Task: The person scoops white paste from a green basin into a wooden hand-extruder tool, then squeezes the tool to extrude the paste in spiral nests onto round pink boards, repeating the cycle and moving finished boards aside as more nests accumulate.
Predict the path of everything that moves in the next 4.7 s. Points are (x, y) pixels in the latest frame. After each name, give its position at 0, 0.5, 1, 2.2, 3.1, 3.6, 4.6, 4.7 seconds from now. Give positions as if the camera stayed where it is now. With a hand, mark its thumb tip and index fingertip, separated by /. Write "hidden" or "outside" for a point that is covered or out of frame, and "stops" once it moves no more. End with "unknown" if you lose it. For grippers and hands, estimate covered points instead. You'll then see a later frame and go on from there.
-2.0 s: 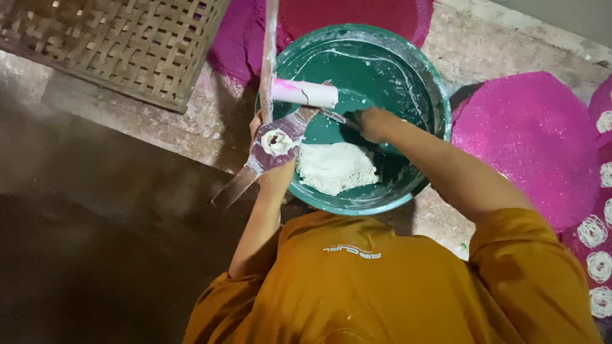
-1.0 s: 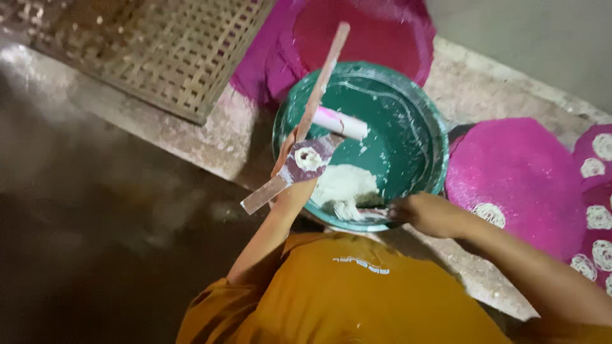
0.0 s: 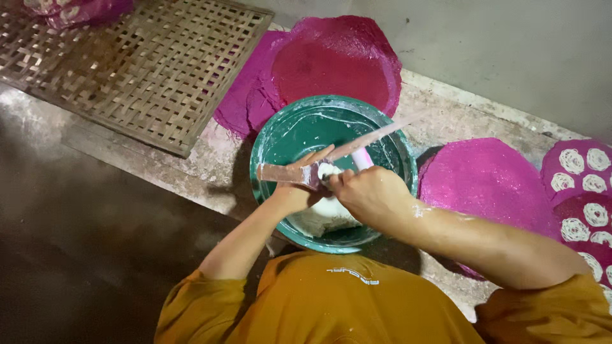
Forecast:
wooden hand extruder press: (323, 175) (295, 142) (294, 145) (503, 255) outside (576, 266) (483, 268) (524, 275)
thin flat spatula: (328, 182) (320, 169) (327, 174) (326, 217) stops
round bright pink mesh board: (488, 201) (488, 201) (488, 201) (488, 201) (488, 210) (479, 217) (503, 208) (503, 208)
left hand: (333, 190)/(332, 148) (306, 143)/(278, 109) (300, 147)/(269, 108) (479, 266)/(483, 247) (437, 184)/(439, 177) (430, 257)/(434, 246) (464, 184)/(501, 184) (486, 183)/(547, 188)
right hand: (346, 189)/(341, 181) (340, 188)/(331, 165) (348, 191)/(338, 176) (572, 302)/(561, 232) (584, 322)/(600, 293) (548, 306)/(544, 275) (533, 301)/(495, 292) (537, 295)/(496, 302)

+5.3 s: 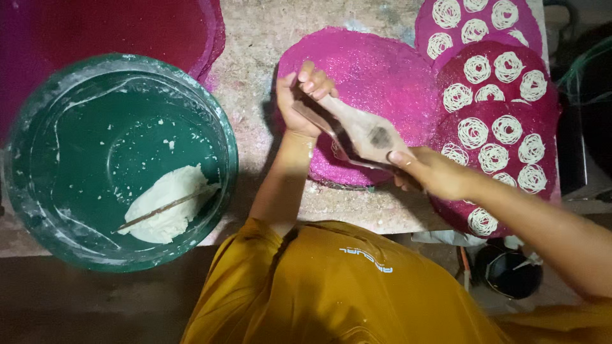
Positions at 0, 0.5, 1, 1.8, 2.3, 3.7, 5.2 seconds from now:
wooden hand extruder press: (368, 137) (373, 130) (377, 114) (352, 102) (331, 88) (339, 70) (323, 29)
left hand: (292, 76)/(301, 82) (295, 71)/(303, 77) (327, 93)/(344, 101) (244, 47)/(278, 53) (228, 55)/(257, 65) (276, 97)/(274, 83) (260, 8)/(300, 34)
right hand: (394, 151)/(403, 183) (397, 145)/(400, 165) (403, 131)/(409, 153) (386, 111)/(387, 143) (354, 96)/(371, 116) (369, 77)/(365, 97) (349, 34)/(366, 59)

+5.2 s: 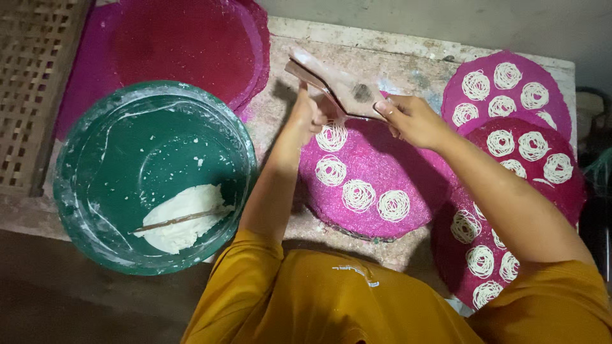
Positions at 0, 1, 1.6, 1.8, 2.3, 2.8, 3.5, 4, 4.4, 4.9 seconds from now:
wooden hand extruder press: (354, 96) (385, 140) (382, 147) (396, 141) (402, 131) (373, 260) (275, 251) (254, 200) (216, 204) (170, 201)
thin white spiral paste nest: hidden hidden hidden (372, 167) (372, 167) (372, 167) (372, 167) (369, 162) (379, 160) (379, 139)
left hand: (301, 68)/(333, 92) (310, 84)/(331, 101) (306, 91)/(330, 108) (325, 88)/(346, 104) (357, 131)/(364, 128) (376, 294)/(401, 277) (239, 241)/(252, 229) (255, 232)/(262, 221) (231, 250)/(229, 225) (182, 223)/(173, 203)
right hand: (376, 104)/(389, 126) (409, 151)/(415, 161) (405, 154)/(411, 171) (423, 151)/(431, 167) (427, 143)/(427, 169) (413, 307)/(443, 264) (400, 270)/(422, 250) (359, 167)/(359, 139) (383, 157)/(385, 151) (379, 142)/(383, 137)

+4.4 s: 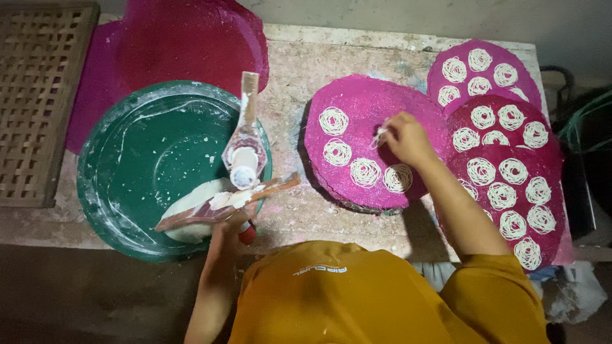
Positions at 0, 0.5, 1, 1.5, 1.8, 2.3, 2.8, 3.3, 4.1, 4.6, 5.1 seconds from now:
wooden hand extruder press: (239, 183) (197, 184) (182, 177) (135, 191) (132, 187) (88, 210) (99, 213) (110, 201) (142, 179) (142, 165) (131, 145)
thin flat spatula: (208, 210) (208, 210) (208, 210) (208, 210) (208, 210) (187, 209) (187, 189) (221, 208) (124, 179) (116, 168) (138, 145)
thin white spiral paste nest: (380, 137) (379, 114) (163, 181) (127, 195) hidden hidden hidden hidden hidden hidden hidden
left hand: (258, 224)/(252, 203) (210, 202)/(199, 186) (199, 169)/(168, 147) (143, 188)/(112, 169) (142, 182)/(113, 164) (111, 193)/(64, 180) (108, 197)/(75, 187) (126, 187)/(85, 171) (157, 188)/(140, 159) (149, 174)/(129, 139) (144, 141)/(96, 113)
right hand: (384, 133)/(385, 127) (380, 117)/(383, 112) (202, 189)/(165, 186) (153, 198)/(130, 183) (149, 193)/(110, 182) (205, 207)/(200, 199) (204, 198)/(202, 190) (230, 211)/(225, 204) (163, 172)/(151, 168) (155, 164)/(141, 158) (164, 167)/(138, 146)

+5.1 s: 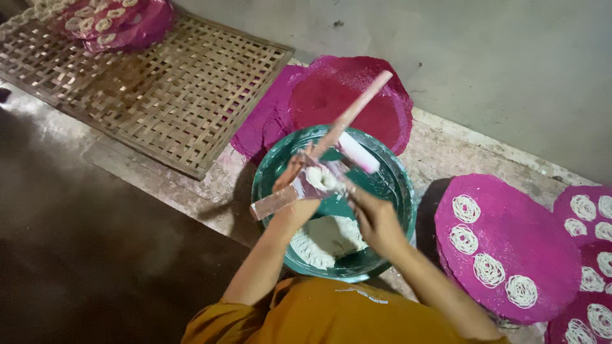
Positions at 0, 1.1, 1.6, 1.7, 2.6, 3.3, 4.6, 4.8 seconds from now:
wooden hand extruder press: (319, 177) (456, 252) (525, 329) (536, 316) (548, 237) (563, 237) (603, 277) (601, 288)
thin flat spatula: (340, 183) (347, 248) stops
left hand: (330, 177)/(309, 144) (429, 284)/(434, 265) outside/(512, 316) outside/(520, 310) (487, 170)/(499, 182) (497, 171)/(511, 183) (554, 214)/(564, 211) (546, 198)/(583, 218)
right hand: (355, 208)/(346, 184) (546, 246)/(527, 190) outside/(579, 320) outside/(600, 299) (579, 261)/(562, 290) (588, 258)/(590, 293) outside/(597, 326) outside/(602, 339)

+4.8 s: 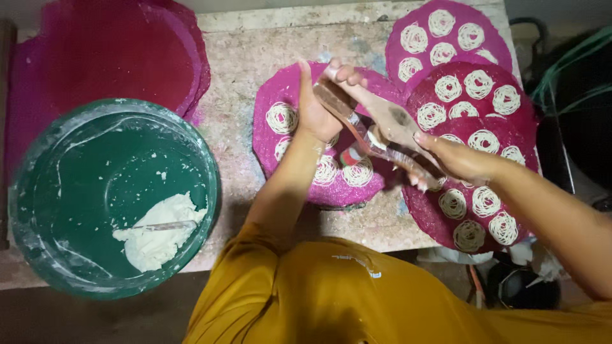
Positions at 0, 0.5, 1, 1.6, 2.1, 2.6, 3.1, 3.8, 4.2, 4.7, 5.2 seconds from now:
wooden hand extruder press: (382, 129) (381, 113) (387, 104) (398, 86) (464, 127) (485, 156) (495, 184) (512, 178) (504, 174) stops
left hand: (297, 61)/(335, 65) (305, 62)/(326, 77) (310, 56)/(330, 70) (345, 83)/(355, 94) (280, 151)/(267, 125) (273, 175)/(249, 147) (267, 130)/(255, 108) (345, 128)/(347, 123) (342, 128)/(346, 126) (355, 138)/(353, 136) (343, 142)/(368, 128)
right hand: (420, 133)/(410, 170) (406, 125)/(420, 155) (412, 118)/(422, 140) (421, 107)/(416, 121) (478, 159)/(440, 154) (502, 189)/(460, 168) (506, 220)/(473, 185) (512, 210)/(493, 177) (503, 201)/(479, 178) (501, 202)/(472, 184) (502, 204)/(468, 183)

